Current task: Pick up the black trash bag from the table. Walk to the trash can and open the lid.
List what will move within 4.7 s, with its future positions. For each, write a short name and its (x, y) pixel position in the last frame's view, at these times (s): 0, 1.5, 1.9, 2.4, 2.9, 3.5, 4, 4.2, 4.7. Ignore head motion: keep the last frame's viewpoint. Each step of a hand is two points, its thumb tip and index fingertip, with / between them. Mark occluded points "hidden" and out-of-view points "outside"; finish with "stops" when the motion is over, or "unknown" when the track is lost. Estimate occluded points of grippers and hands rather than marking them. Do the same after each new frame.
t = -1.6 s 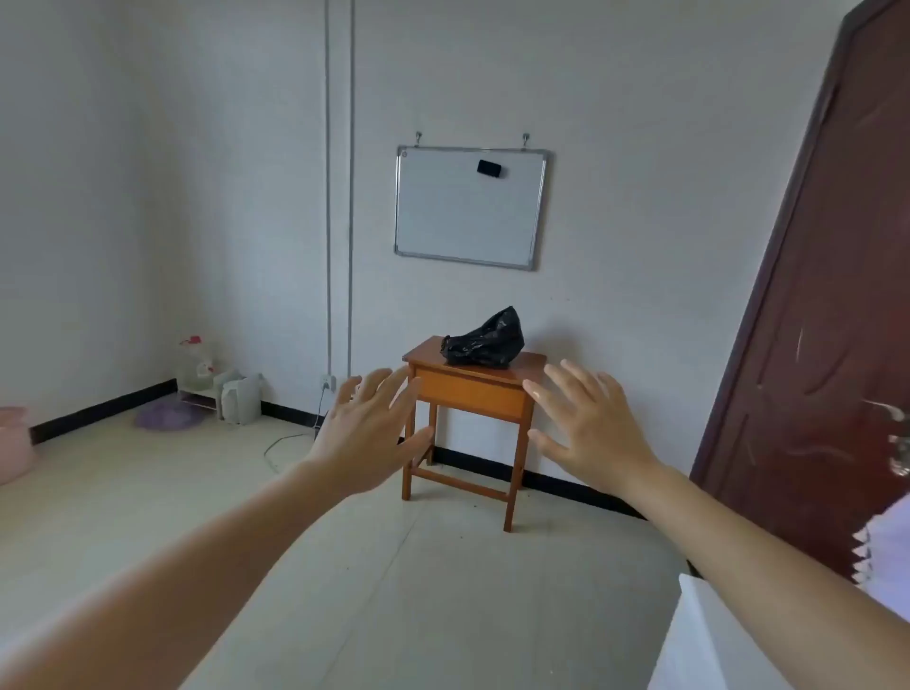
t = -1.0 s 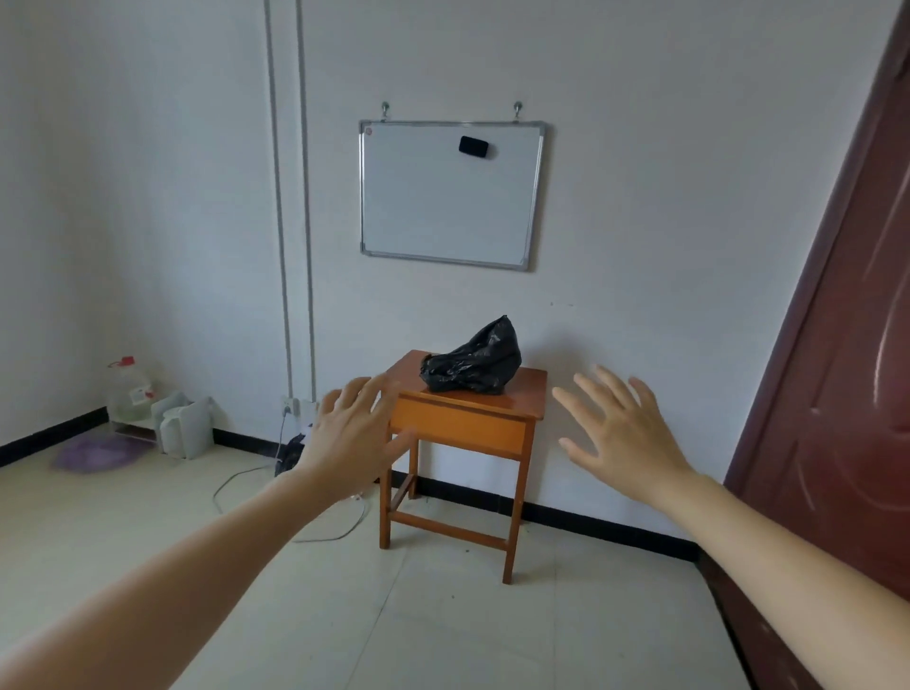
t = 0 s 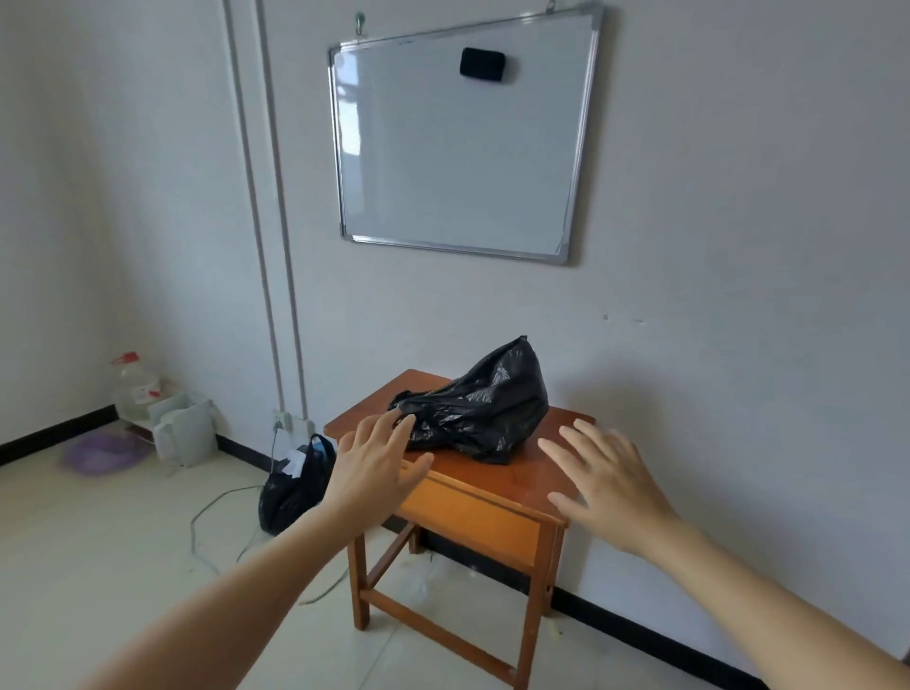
black plastic trash bag: (481, 408) (484, 421) (450, 406) (310, 418) (152, 462) outside outside outside outside
left hand: (431, 451)/(415, 410) (471, 430)/(455, 404) (415, 397)/(413, 393) (236, 417)/(232, 416) (46, 461)/(47, 455) outside outside outside outside
right hand: (560, 519)/(554, 458) (501, 418)/(487, 391) (451, 383)/(444, 379) (306, 378)/(305, 378) (162, 404)/(167, 402) (6, 390)/(3, 392) outside outside outside

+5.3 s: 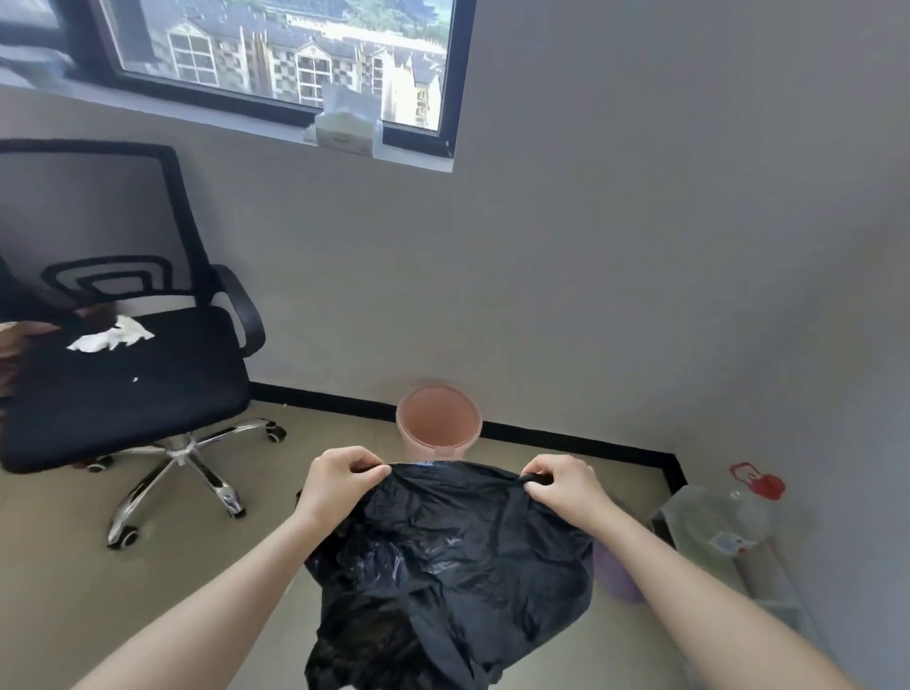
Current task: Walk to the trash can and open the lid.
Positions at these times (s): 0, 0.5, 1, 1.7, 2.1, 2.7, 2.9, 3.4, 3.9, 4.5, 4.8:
black plastic trash bag: (444, 569) (457, 462) (440, 496) stops
pink ring lid: (438, 417) (438, 417) (438, 417) (438, 417) (437, 425) (427, 383) (427, 369) (430, 358) stops
left hand: (387, 471)/(386, 474) (417, 407)/(419, 411) (410, 454)/(410, 457) (414, 454)/(415, 431) (412, 465)/(410, 442) (412, 472)/(407, 443) (411, 472)/(407, 442) (412, 473)/(408, 444) (414, 473)/(409, 444) (417, 471)/(403, 451) (453, 516)/(445, 494)
right hand: (527, 482)/(515, 482) (509, 424)/(503, 425) (475, 464)/(471, 465) (450, 457)/(448, 438) (443, 459)/(439, 449) (446, 377)/(441, 371) (448, 355)/(445, 348) (444, 361)/(451, 334) (450, 391)/(452, 368) (463, 449)/(468, 429) (466, 499)/(472, 482)

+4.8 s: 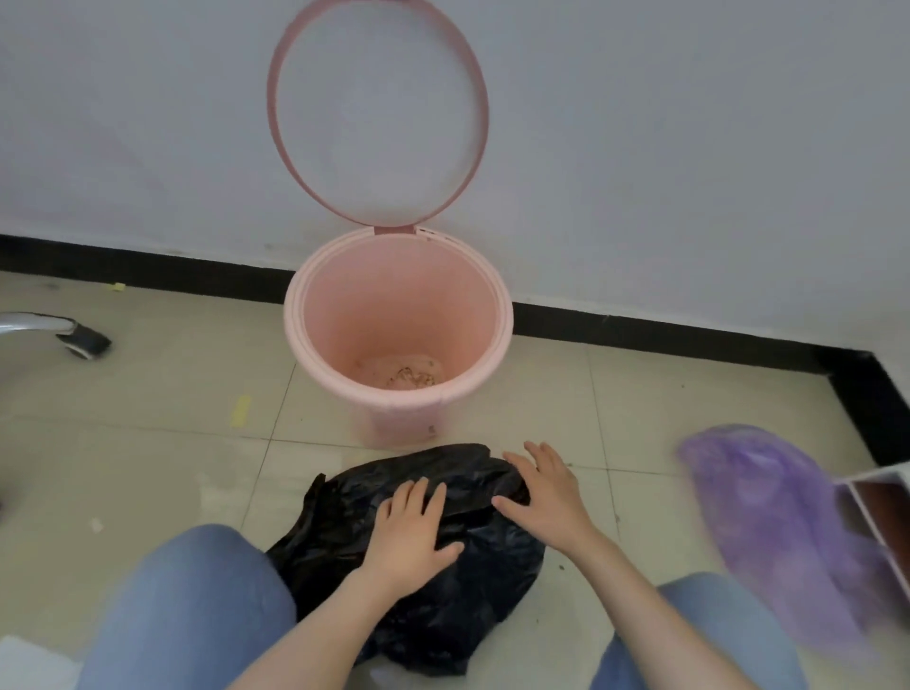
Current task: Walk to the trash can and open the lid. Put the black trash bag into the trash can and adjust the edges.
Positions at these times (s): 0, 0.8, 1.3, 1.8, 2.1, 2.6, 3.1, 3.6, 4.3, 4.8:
black plastic trash bag: (419, 552) (521, 542) (719, 465) (437, 342) (408, 376) (417, 366) (439, 374) (508, 357) (495, 285) (421, 332)
left hand: (462, 537)/(441, 476) (517, 482)/(520, 469) (565, 359)/(588, 338) (339, 303)/(300, 237) (366, 364)/(336, 311) (375, 378)/(365, 362) (378, 354)/(311, 340) (466, 416)/(428, 359) (423, 320)/(393, 262) (439, 456)/(422, 369)
right hand: (491, 492)/(503, 444) (594, 483)/(611, 443) (748, 426)/(781, 424) (461, 330)/(479, 272) (413, 387)/(417, 357) (488, 370)/(516, 321) (426, 321)/(429, 294) (467, 337)/(452, 320) (521, 302)/(502, 281) (470, 343)/(468, 338)

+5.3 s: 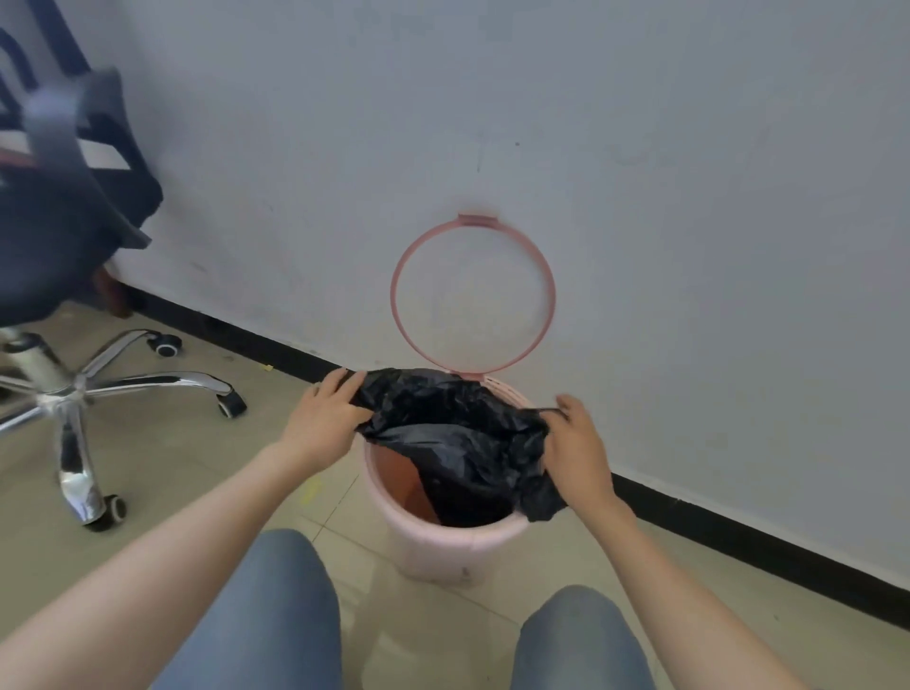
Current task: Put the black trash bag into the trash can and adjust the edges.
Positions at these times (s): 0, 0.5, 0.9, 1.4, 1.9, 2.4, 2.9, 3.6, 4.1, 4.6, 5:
black plastic trash bag: (458, 441) (443, 452) (452, 458) (459, 486) (466, 481) (463, 479) (466, 472) (430, 471) (434, 467) (449, 475) (461, 530)
pink plastic trash can: (449, 481) (449, 481) (449, 481) (449, 481) (449, 481) (449, 481) (449, 481) (449, 481) (449, 481) (449, 481) (456, 513)
left hand: (348, 418)/(377, 407) (419, 499)/(440, 443) (402, 485)/(406, 472) (343, 605)/(363, 587) (494, 542)/(504, 493) (488, 548)/(502, 503) (438, 510)/(436, 452) (311, 428)/(316, 437) (407, 476)/(383, 429) (376, 467)/(362, 445) (384, 470)/(363, 444)
right hand: (549, 425)/(539, 413) (488, 522)/(490, 488) (550, 465)/(535, 471) (572, 594)/(544, 566) (562, 560)/(552, 546) (529, 474)/(547, 447) (510, 468)/(529, 435) (503, 483)/(526, 430) (501, 478)/(522, 427) (526, 480)/(527, 427) (543, 530)/(537, 462)

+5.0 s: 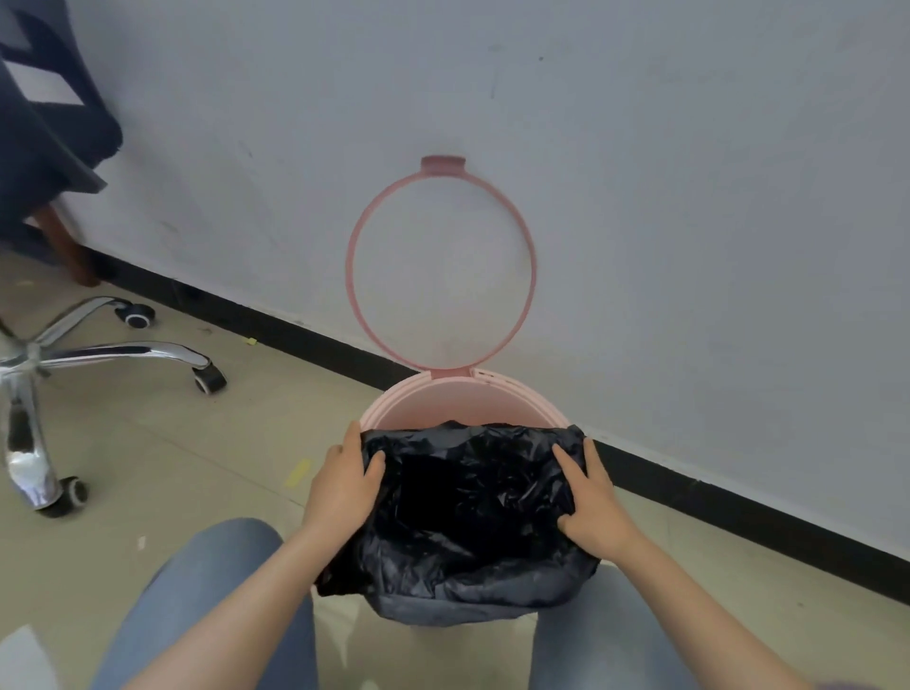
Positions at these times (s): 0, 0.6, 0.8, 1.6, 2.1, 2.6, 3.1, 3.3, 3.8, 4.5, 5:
black plastic trash bag: (469, 515) (466, 549) (466, 543) (464, 499) (464, 502) (468, 492) (462, 486) (460, 478) (445, 415) (446, 437) (445, 436)
pink plastic trash can: (466, 495) (470, 526) (471, 525) (474, 515) (477, 516) (479, 520) (466, 514) (464, 502) (445, 442) stops
left hand: (380, 447)/(356, 418) (389, 446)/(385, 416) (380, 436)/(388, 428) (362, 396)/(370, 403) (342, 404)/(351, 395) (392, 428)/(389, 440) (410, 621)/(354, 476) (407, 630)/(348, 475) (395, 496)/(376, 439) (344, 550)/(357, 523) (391, 407)/(358, 369)
right hand: (562, 514)/(554, 438) (559, 462)/(548, 448) (562, 458)/(552, 458) (534, 395)/(528, 399) (528, 392)/(536, 397) (522, 421)/(526, 402) (554, 570)/(554, 510) (536, 563)/(548, 503) (512, 476)/(518, 474) (530, 530)/(521, 536) (511, 424)/(524, 384)

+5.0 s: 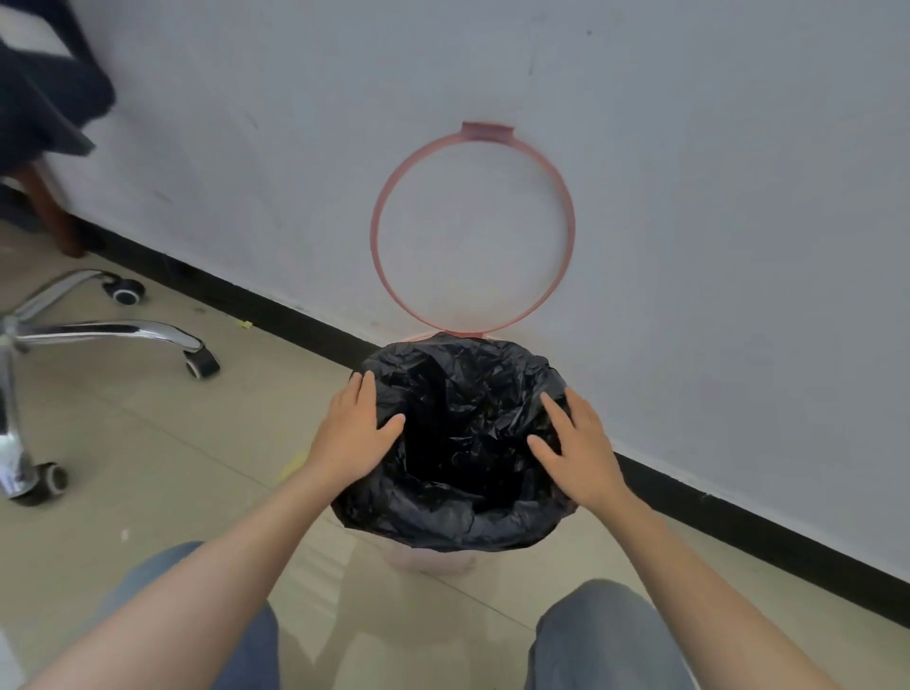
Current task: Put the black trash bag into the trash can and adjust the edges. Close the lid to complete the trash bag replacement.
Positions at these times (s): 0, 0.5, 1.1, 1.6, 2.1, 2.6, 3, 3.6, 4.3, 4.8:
black plastic trash bag: (458, 441) (461, 451) (467, 493) (469, 494) (471, 496) (469, 491) stops
pink plastic trash can: (455, 454) (460, 459) (469, 499) (471, 499) (470, 499) (469, 495) (474, 491) stops
pink ring lid: (472, 232) (472, 232) (472, 232) (472, 232) (472, 232) (472, 232) (472, 232) (472, 232) (472, 232) (458, 250)
left hand: (401, 408)/(366, 364) (389, 383)/(366, 392) (409, 404)/(381, 364) (420, 421)/(381, 374) (411, 406)/(378, 380) (401, 408)/(375, 386) (405, 406)/(377, 383) (405, 406)/(375, 376) stops
right hand: (528, 432)/(543, 389) (537, 424)/(575, 396) (486, 449)/(472, 396) (471, 393)/(481, 361) (532, 521)/(520, 474) (473, 441)/(449, 413) (428, 479)/(434, 489) (508, 536)/(502, 497) (536, 262)/(553, 215) (473, 192)/(458, 118)

